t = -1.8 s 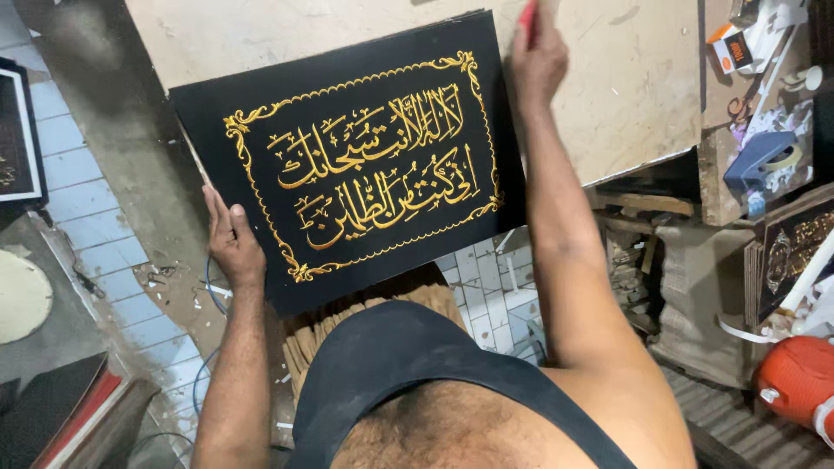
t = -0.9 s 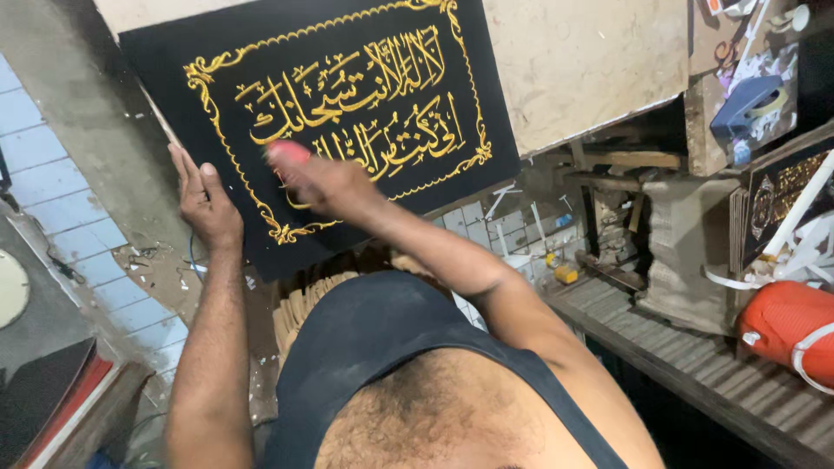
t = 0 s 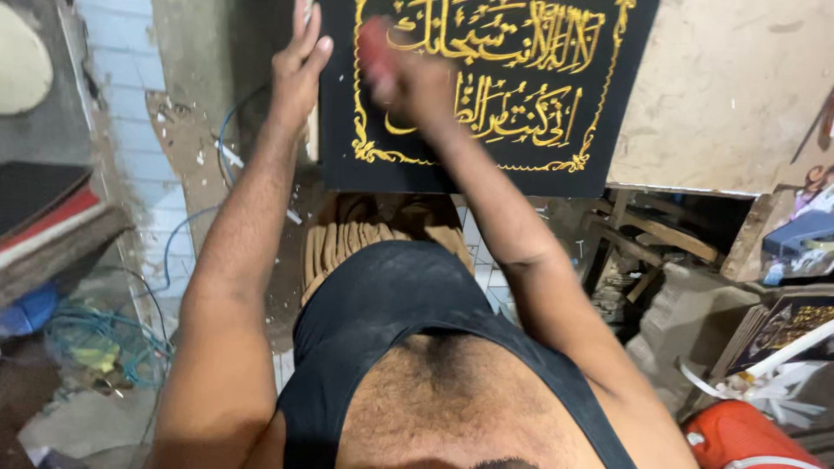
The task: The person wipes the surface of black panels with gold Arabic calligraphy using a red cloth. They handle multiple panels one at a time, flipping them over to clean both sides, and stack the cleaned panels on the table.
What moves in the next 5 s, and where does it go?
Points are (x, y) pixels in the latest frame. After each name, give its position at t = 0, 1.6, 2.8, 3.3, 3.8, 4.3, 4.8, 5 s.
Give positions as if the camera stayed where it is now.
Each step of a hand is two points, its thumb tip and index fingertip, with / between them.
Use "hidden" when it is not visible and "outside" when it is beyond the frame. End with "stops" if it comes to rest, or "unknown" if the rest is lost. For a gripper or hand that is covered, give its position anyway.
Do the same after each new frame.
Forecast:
red hand brush: (377, 52) outside (420, 166) (657, 262) (546, 340) (593, 309) (613, 274) (623, 257)
black panel with two gold calligraphy lines and border: (480, 68) (480, 68) (484, 70) (502, 80) outside hidden hidden hidden
left hand: (326, 49)/(312, 11) (323, 184)/(311, 174) (333, 134)/(306, 123) (348, 133)/(322, 127) (582, 31)/outside outside outside outside
right hand: (379, 79)/(377, 65) outside (433, 175)/(431, 139) (646, 252)/(678, 254) (540, 332)/(547, 339) (586, 301)/(597, 304) (605, 293)/(618, 294) (606, 275)/(622, 277)

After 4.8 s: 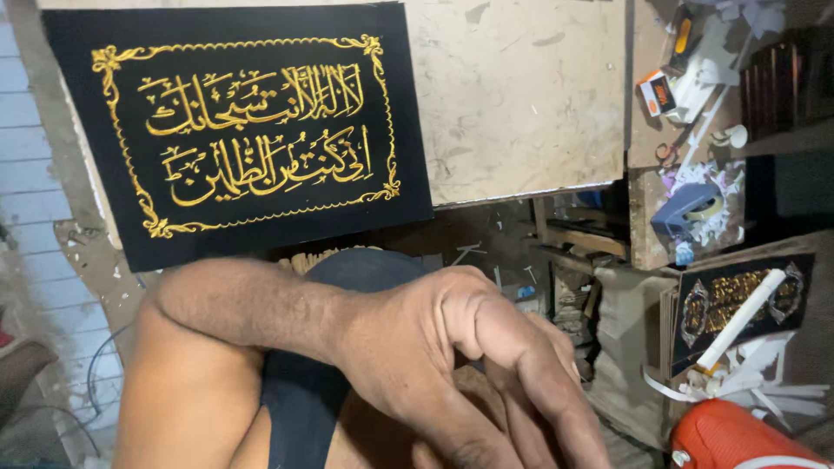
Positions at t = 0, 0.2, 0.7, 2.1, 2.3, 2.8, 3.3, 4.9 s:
red hand brush: (482, 295) (478, 275) (465, 215) (467, 167) (354, 122) (461, 87) (113, 83) hidden
left hand: outside/(550, 440) outside/(456, 434) (112, 173)/(73, 149) (105, 192)/(86, 166) (107, 185)/(81, 158) (116, 147)/(72, 124) (113, 150)/(73, 122) (98, 153)/(93, 136)
right hand: (496, 316)/(513, 314) (490, 297)/(509, 295) (447, 215)/(477, 203) (447, 162)/(475, 149) (352, 142)/(362, 128) (442, 86)/(460, 62) (148, 110)/(114, 73) unknown

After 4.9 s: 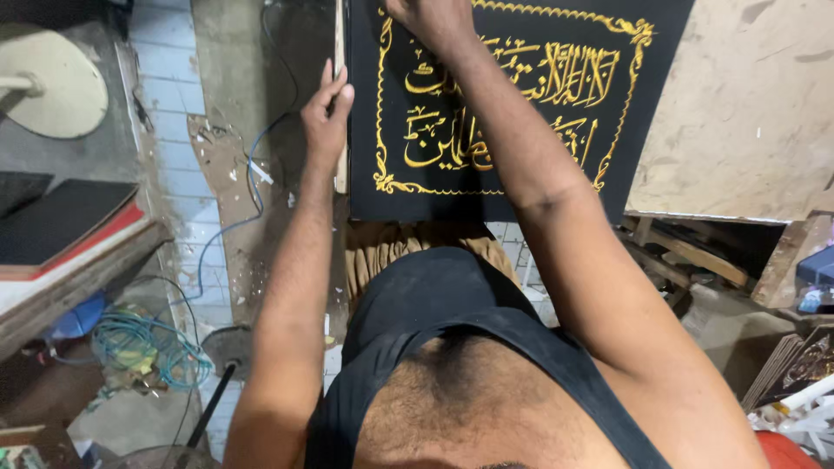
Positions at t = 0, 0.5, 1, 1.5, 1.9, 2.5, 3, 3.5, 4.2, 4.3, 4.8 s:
red hand brush: hidden (362, 260) (349, 262) (580, 190) (660, 280) (626, 293) (630, 290) (606, 325) (677, 233) (627, 167) (601, 192)
black panel with two gold calligraphy lines and border: (502, 104) (502, 104) (502, 104) (495, 102) (490, 95) (487, 100) (711, 114) outside hidden hidden hidden
left hand: (348, 93)/(345, 74) (351, 87)/(346, 67) (346, 85)/(340, 67) (360, 102)/(342, 88) (337, 96)/(326, 95) (340, 88)/(324, 94) (495, 111)/(485, 101) outside (361, 104)/(343, 83) (359, 104)/(344, 80) (358, 104)/(347, 75)

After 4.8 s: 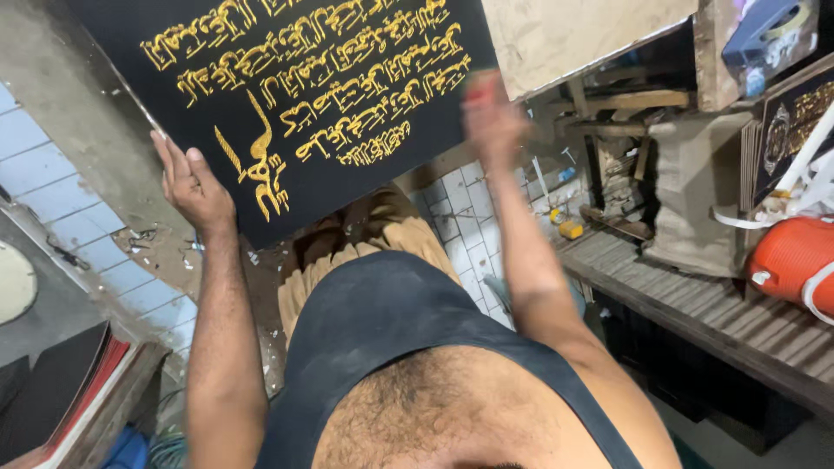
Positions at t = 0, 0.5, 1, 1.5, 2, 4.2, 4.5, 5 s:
red hand brush: (478, 99) (254, 178) outside outside outside (244, 234) (241, 241) (625, 128)
black panel with dense gold calligraphy: (306, 85) (306, 85) (306, 85) (306, 85) (306, 85) (306, 85) (306, 85) (324, 64)
left hand: (192, 152)/(165, 132) (189, 145)/(160, 130) (195, 149)/(162, 135) (196, 144)/(160, 130) (193, 143)/(163, 128) (178, 143)/(167, 129) (182, 138)/(171, 137) (151, 129)/(152, 132)
right hand: (467, 109)/(480, 83) (281, 191)/(255, 175) (394, 11)/(384, 12) outside (288, 3)/outside (264, 226)/(257, 233) (261, 259)/(239, 231) (609, 128)/(627, 124)

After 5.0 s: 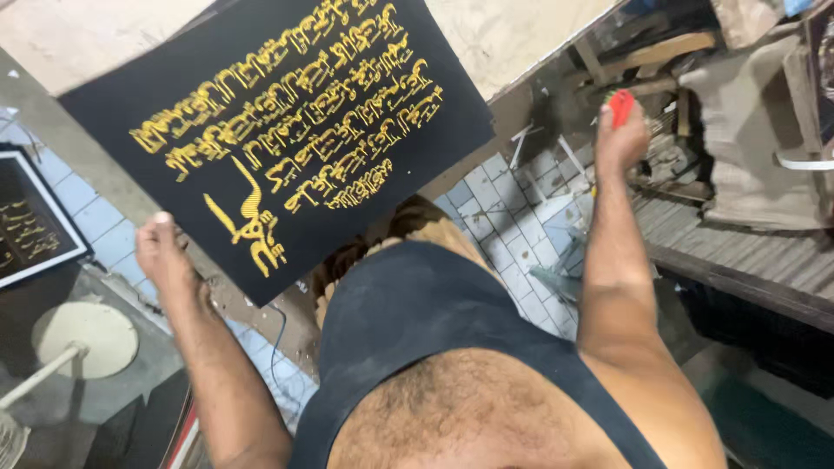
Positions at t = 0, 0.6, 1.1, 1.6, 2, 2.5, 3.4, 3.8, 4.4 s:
red hand brush: (620, 107) (419, 100) (446, 140) (373, 205) (493, 130) (618, 167) (565, 218) (567, 208) (541, 82)
black panel with dense gold calligraphy: (293, 124) (293, 120) (294, 122) (305, 118) (306, 110) (305, 120) outside outside outside
left hand: (163, 216)/(166, 217) (213, 214)/(180, 210) (218, 213)/(193, 204) (213, 215)/(188, 204) (214, 216)/(191, 205) (217, 212)/(192, 202) outside (220, 22)/(180, 16) (196, 216)/(184, 216)
right hand: (603, 110)/(622, 101) (421, 119)/(422, 86) (437, 159)/(448, 163) (381, 210)/(378, 198) (481, 151)/(487, 148) (606, 174)/(633, 153) (557, 213)/(571, 206) (559, 211)/(573, 198) (528, 91)/(556, 67)

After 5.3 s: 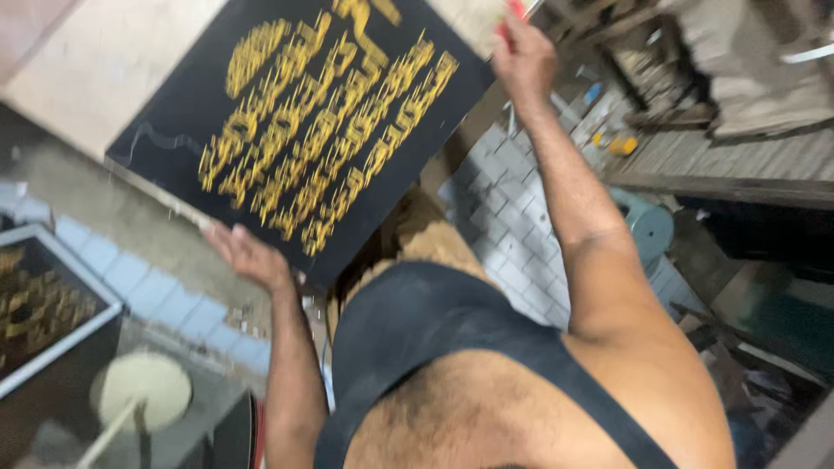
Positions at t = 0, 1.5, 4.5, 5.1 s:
red hand brush: (512, 16) (308, 39) (144, 81) (306, 150)
black panel with dense gold calligraphy: (310, 124) (299, 99) stops
left hand: (235, 231)/(212, 223) (270, 247)/(254, 253) (310, 271)/(293, 273) (135, 162)/(132, 171)
right hand: (490, 41)/(498, 23) (318, 60)/(298, 48) (179, 113)/(127, 71) (310, 162)/(294, 128)

